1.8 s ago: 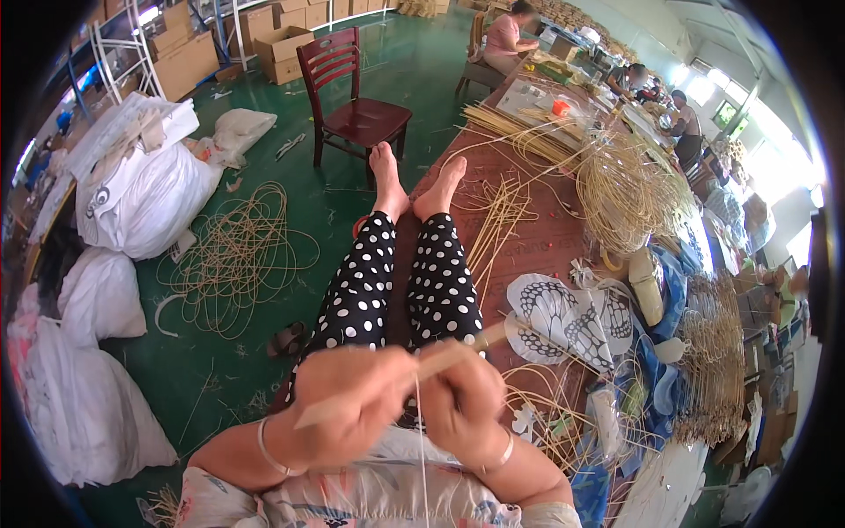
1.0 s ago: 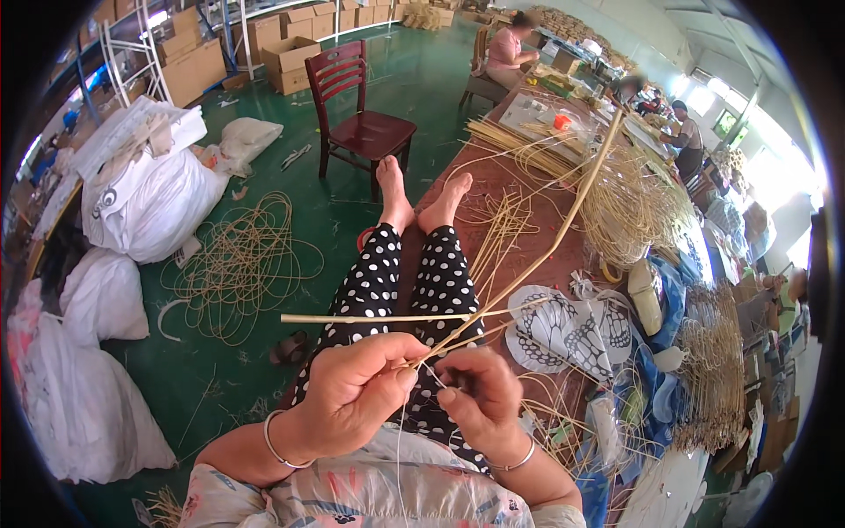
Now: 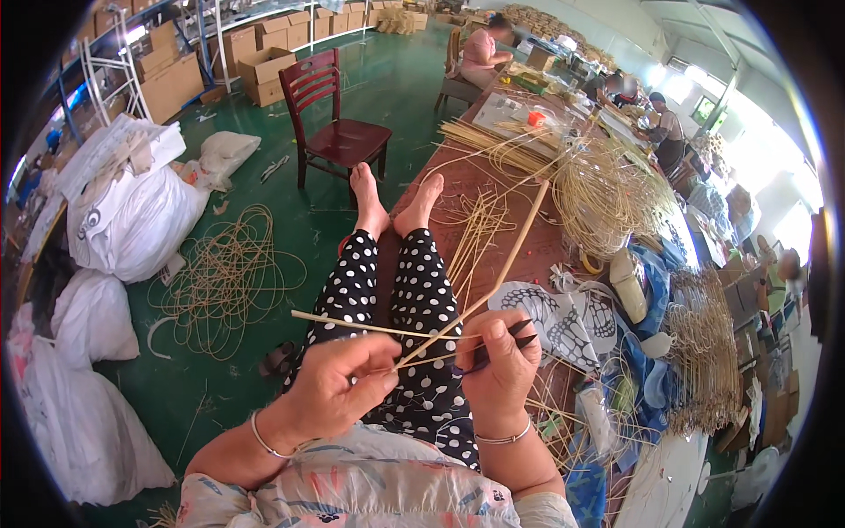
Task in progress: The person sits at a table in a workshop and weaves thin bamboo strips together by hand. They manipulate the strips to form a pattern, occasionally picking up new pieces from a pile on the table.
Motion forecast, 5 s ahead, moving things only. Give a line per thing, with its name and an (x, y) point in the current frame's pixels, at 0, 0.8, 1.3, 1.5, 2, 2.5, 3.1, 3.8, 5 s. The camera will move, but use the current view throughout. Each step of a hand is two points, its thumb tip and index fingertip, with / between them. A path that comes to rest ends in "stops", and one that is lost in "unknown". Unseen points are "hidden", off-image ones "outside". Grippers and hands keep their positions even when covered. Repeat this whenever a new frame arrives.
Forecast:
tied bamboo strip frame: (442, 333) (368, 481) (421, 378) (414, 369) (419, 391) (429, 412) (409, 367) (441, 474) (434, 465)
small black thread snips: (502, 343) (483, 376) (470, 396) (465, 404) hidden hidden (469, 363) hidden hidden
white binding thread: hidden hidden (404, 447) (393, 439) (411, 450) (404, 462) (390, 448) (439, 484) (434, 487)
left hand: (391, 370)/(396, 353) (418, 485)/(434, 472) (399, 389)/(400, 373) (394, 383)/(392, 368) (399, 402)/(402, 391) (404, 421)/(415, 420) (382, 383)/(383, 371) (406, 446)/(414, 432) (406, 449)/(405, 432)
right hand: (492, 329)/(485, 330) (493, 487)/(477, 490) (431, 359)/(426, 356) (446, 384)/(450, 376) (405, 441)/(406, 403) (432, 402)/(426, 388) (472, 347)/(465, 349) (437, 463)/(434, 457) (423, 464)/(421, 452)

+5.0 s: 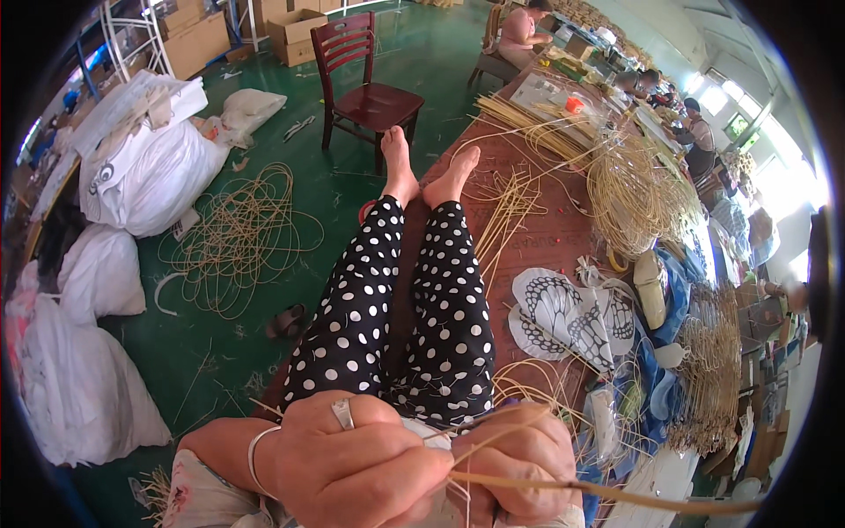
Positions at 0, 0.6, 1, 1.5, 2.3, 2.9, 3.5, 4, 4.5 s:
tied bamboo strip frame: (469, 478) (430, 339) (431, 347) (447, 357) (434, 343) (435, 352) (437, 348) (442, 343) (289, 286)
small black thread snips: hidden hidden hidden (462, 369) (482, 345) (450, 355) (449, 361) (494, 345) hidden
white binding thread: (466, 502) (413, 439) (412, 450) (437, 458) hidden hidden hidden hidden hidden
left hand: (439, 460)/(446, 446) (407, 359)/(411, 344) (422, 390)/(420, 356) (445, 403)/(444, 366) (430, 379)/(431, 352) (432, 390)/(433, 359) (426, 379)/(431, 355) (429, 378)/(434, 351) (263, 367)/(263, 368)
right hand: (449, 469)/(454, 461) (406, 454)/(394, 439) (466, 434)/(472, 384) (465, 378)/(482, 349) (471, 367)/(488, 320) (455, 369)/(463, 338) (452, 373)/(457, 340) (456, 372)/(459, 324) (474, 290)/(474, 271)

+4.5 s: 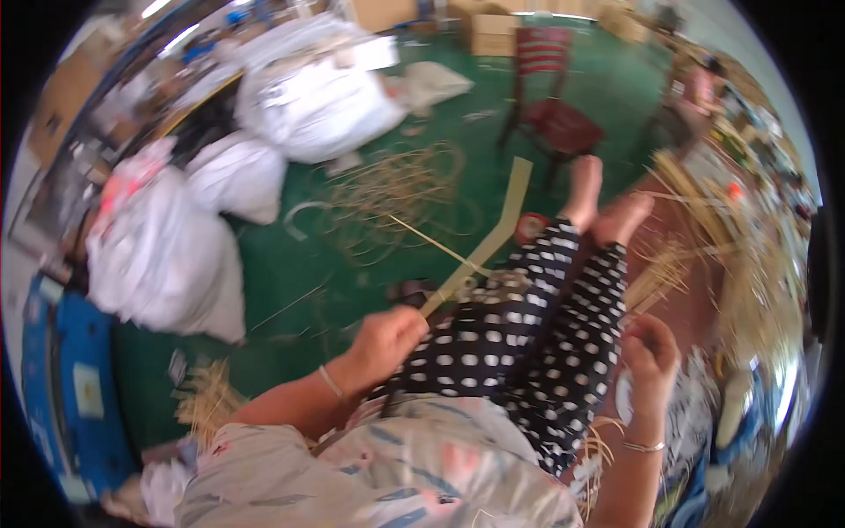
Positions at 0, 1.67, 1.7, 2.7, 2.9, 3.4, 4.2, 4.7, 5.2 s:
tied bamboo strip frame: hidden (669, 387) (670, 389) (740, 301) (708, 209) (693, 155) (735, 389) (694, 408) (626, 511)
small black thread snips: hidden hidden hidden hidden hidden hidden (701, 419) (698, 439) outside
left hand: (410, 329)/(408, 330) (346, 311)/(347, 303) (350, 311)/(352, 302) (629, 288)/(635, 268) (711, 223)/(709, 212) (722, 153)/(754, 186) (707, 383)/(711, 373) (646, 415)/(650, 407) outside
right hand: (630, 338)/(634, 321) (626, 398)/(625, 404) (628, 400)/(627, 406) (579, 395)/(585, 395) (546, 403)/(552, 396) (531, 407)/(536, 398) (686, 419)/(697, 371) (677, 441)/(667, 418) outside

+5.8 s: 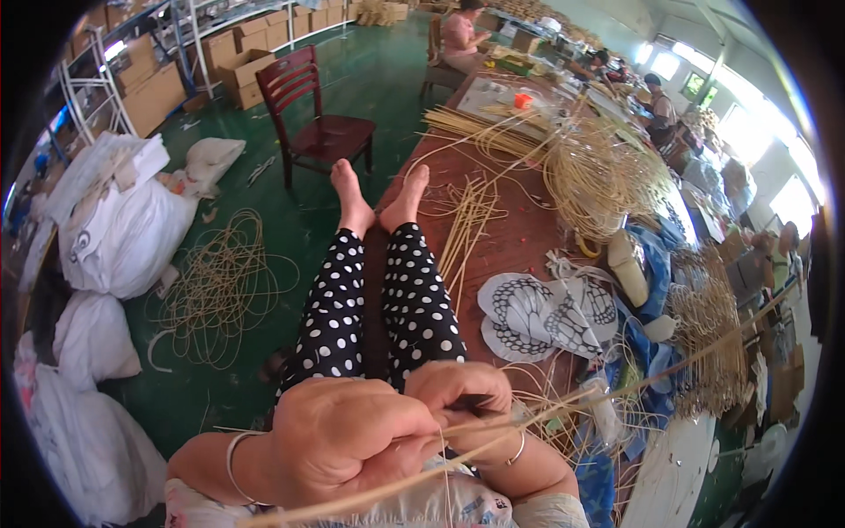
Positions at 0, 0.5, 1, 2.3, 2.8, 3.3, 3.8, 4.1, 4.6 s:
tied bamboo strip frame: (488, 433) (485, 416) (483, 422) (450, 417) (422, 389) (356, 374) (352, 357) (387, 361) (451, 378)
white binding thread: (446, 475) (430, 481) (420, 469) hidden (368, 464) (307, 447) (305, 425) (333, 427) (381, 442)
left hand: (427, 440)/(427, 430) (409, 436)/(414, 421) (404, 449)/(407, 446) (382, 431)/(383, 417) (346, 413)/(347, 400) (291, 394)/(290, 381) (283, 371)/(283, 357) (310, 372)/(311, 360) (367, 390)/(369, 379)
right hand: (416, 421)/(424, 419) (461, 503)/(453, 465) (404, 410)/(399, 352) (400, 440)/(401, 433) outside outside outside outside outside

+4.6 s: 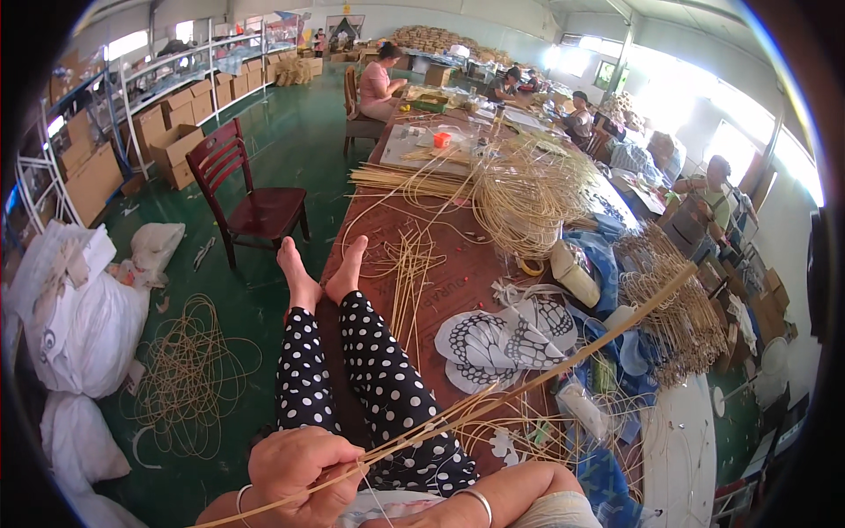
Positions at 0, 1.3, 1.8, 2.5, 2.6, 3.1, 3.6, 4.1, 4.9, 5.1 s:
tied bamboo strip frame: (420, 438) (432, 434) (256, 420) (400, 453) (446, 466) (395, 475) (363, 416) outside (384, 426) (378, 409)
small black thread snips: hidden hidden hidden (444, 490) (443, 490) (436, 490) (429, 491) (413, 472) (396, 449) (382, 431)
white binding thread: (378, 502) (395, 509) (293, 507) (351, 511) (358, 511) (390, 509) (379, 452) outside (396, 496) (389, 488)
left hand: (353, 464)/(353, 455) (367, 463)/(368, 453) (226, 458)/(228, 461) (386, 456)/(377, 447) (395, 492)/(387, 474) (369, 472)/(359, 459) (349, 443)/(347, 443) (376, 522)/(375, 511) (378, 479)/(369, 449) (374, 460)/(364, 436)
right hand: outside (443, 517)/(420, 512) outside (469, 477)/(432, 512) (484, 527)/outside (369, 466)/(366, 457) (437, 501)/(402, 521) outside/(395, 524) (379, 457)/(393, 430) (376, 445)/(390, 416)

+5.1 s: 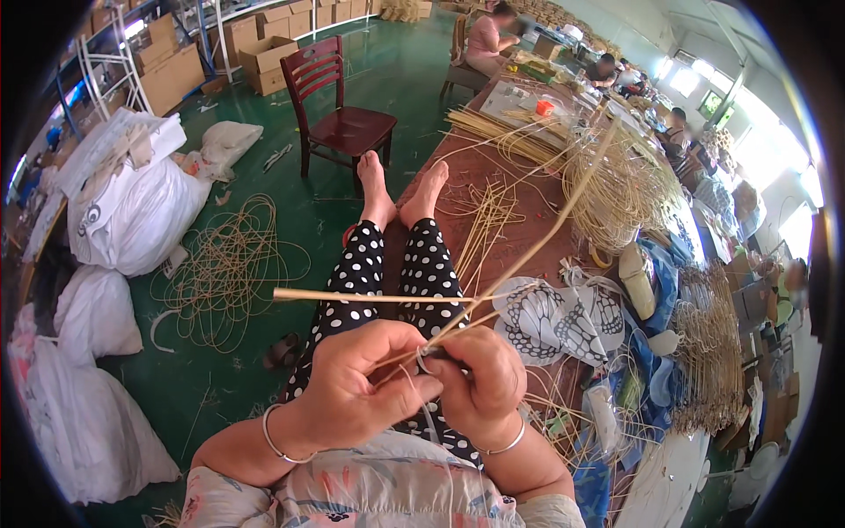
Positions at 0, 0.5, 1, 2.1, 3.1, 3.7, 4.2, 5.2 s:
tied bamboo strip frame: (449, 330) (450, 334) (457, 381) (431, 391) (438, 424) (434, 421) (398, 391) (449, 455)
small black thread snips: (442, 356) (525, 351) (533, 380) (562, 373) hidden hidden hidden hidden
white binding thread: (429, 422) hidden hidden (423, 459) (429, 478) (429, 476) (430, 479) (431, 486)
left hand: (427, 385)/(424, 355) (400, 366)/(404, 351) (433, 411)/(431, 395) (419, 413)/(419, 392) (419, 444)/(419, 433) (416, 434)/(417, 417) (360, 406)/(359, 394) (414, 460)/(416, 437)
right hand: (428, 371)/(458, 342) (498, 342)/(493, 346) (491, 378)/(491, 370) (493, 366)/(489, 349) (467, 434)/(453, 389) (415, 414)/(416, 409) (577, 489)/(556, 491) outside

